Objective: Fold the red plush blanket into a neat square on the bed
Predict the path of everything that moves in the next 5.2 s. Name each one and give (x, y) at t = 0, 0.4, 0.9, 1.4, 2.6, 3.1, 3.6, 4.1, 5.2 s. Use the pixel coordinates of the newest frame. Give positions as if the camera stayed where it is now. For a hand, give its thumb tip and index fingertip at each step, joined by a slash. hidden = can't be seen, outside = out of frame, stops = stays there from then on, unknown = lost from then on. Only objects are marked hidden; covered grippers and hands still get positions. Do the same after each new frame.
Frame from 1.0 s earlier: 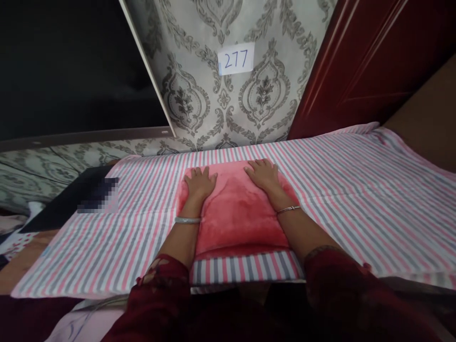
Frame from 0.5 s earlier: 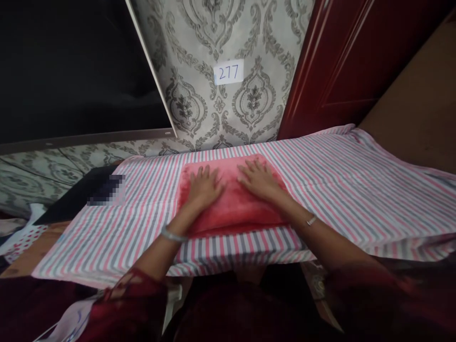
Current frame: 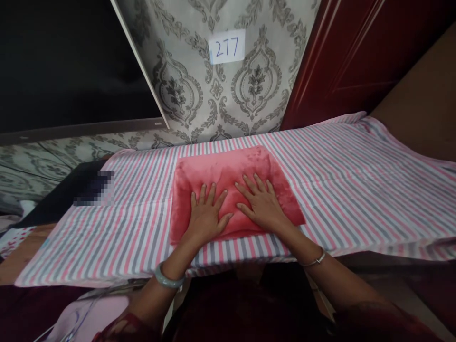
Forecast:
left hand: (229, 212)/(225, 191) (227, 213)/(223, 191) (205, 221)/(202, 201) (233, 238)/(235, 214) (239, 236)/(244, 214) (236, 236)/(244, 214) (225, 189)/(229, 178) (219, 173)/(215, 161) (200, 183)/(192, 171)
right hand: (237, 203)/(236, 183) (241, 204)/(239, 185) (267, 212)/(262, 193) (247, 227)/(241, 206) (229, 175)/(226, 162) (227, 169)/(227, 159) (216, 212)/(208, 200) unknown

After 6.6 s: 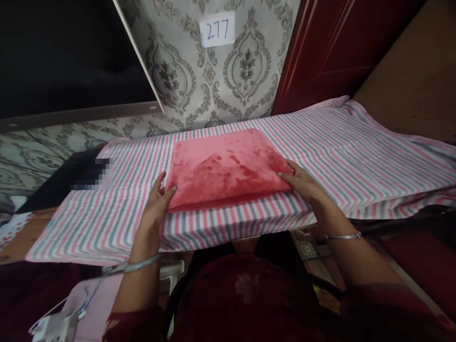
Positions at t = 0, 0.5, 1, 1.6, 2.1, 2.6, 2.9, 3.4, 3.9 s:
left hand: (181, 184)/(168, 173) (176, 179)/(164, 167) (201, 144)/(191, 141) (200, 146)/(190, 144) (204, 145)/(197, 139) (219, 165)/(212, 152) (219, 164)/(212, 151) (222, 193)/(222, 178) (220, 194)/(221, 178)
right hand: (274, 172)/(272, 163) (272, 166)/(274, 150) (231, 138)/(232, 134) (232, 141)/(233, 139) (230, 139)/(228, 135) (223, 162)/(221, 150) (224, 161)/(222, 150) (233, 184)/(227, 170) (234, 184)/(228, 171)

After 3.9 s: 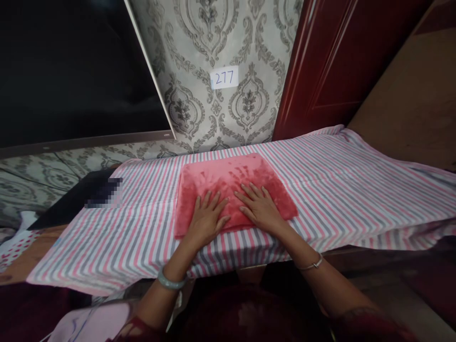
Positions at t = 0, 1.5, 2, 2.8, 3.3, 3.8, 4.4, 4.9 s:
red plush blanket: (230, 192) (230, 175) (230, 205) (231, 211) stops
left hand: (225, 217)/(227, 200) (162, 188)/(164, 174) unknown
right hand: (240, 208)/(234, 194) (297, 170)/(291, 153) (269, 149)/(266, 147) (262, 164)/(262, 168) (243, 163)/(242, 154) (231, 178)/(229, 171) (231, 178)/(228, 170) (256, 167)/(259, 162)

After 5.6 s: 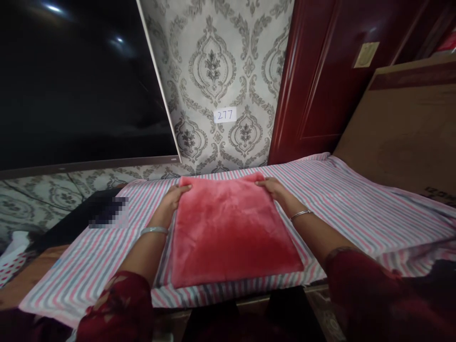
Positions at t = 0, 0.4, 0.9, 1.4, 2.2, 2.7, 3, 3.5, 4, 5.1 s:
red plush blanket: (229, 226) (218, 154) (223, 211) stops
left hand: (194, 186)/(189, 185) (168, 165)/(158, 154) (187, 211)/(188, 201) (217, 204)/(211, 192) (216, 202)/(210, 191) (216, 225)/(212, 208) (217, 225)/(213, 208) (192, 228)/(192, 214) (190, 244)/(185, 220) (180, 212)/(175, 208)
right hand: (253, 182)/(256, 180) (273, 157)/(275, 147) (262, 205)/(256, 194) (226, 201)/(229, 190) (226, 199)/(229, 189) (232, 222)/(232, 205) (233, 222)/(233, 207) (251, 229)/(246, 212) (262, 240)/(258, 216) (264, 205)/(260, 202)

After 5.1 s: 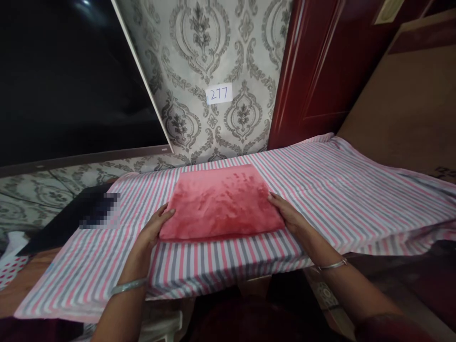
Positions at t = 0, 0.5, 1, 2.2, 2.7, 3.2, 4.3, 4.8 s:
red plush blanket: (220, 201) (219, 203) (220, 203) (225, 210) (222, 210) (229, 209) (222, 210) (219, 210)
left hand: (175, 207)/(171, 203) (180, 200)/(175, 191) (180, 209)/(169, 198) (181, 256)/(171, 238) (176, 258)/(183, 252) (165, 248)/(176, 244) (180, 194)/(175, 206) (178, 194)/(176, 196)
right hand: (265, 196)/(260, 192) (256, 192)/(257, 183) (261, 198)/(259, 184) unknown

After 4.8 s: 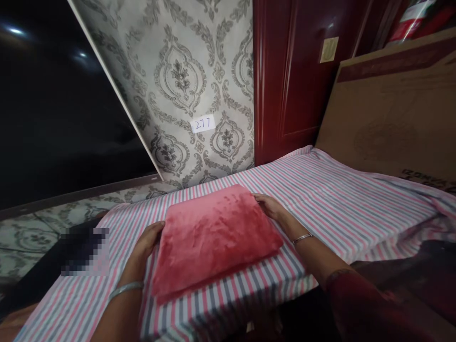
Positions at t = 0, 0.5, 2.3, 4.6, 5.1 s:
left hand: (170, 225)/(168, 227) (178, 210)/(173, 208) (176, 206)/(172, 209) (177, 251)/(177, 245) unknown
right hand: (253, 203)/(246, 200) (239, 190)/(236, 192) (242, 187)/(241, 189) (245, 203)/(248, 205) (250, 219)/(250, 219)

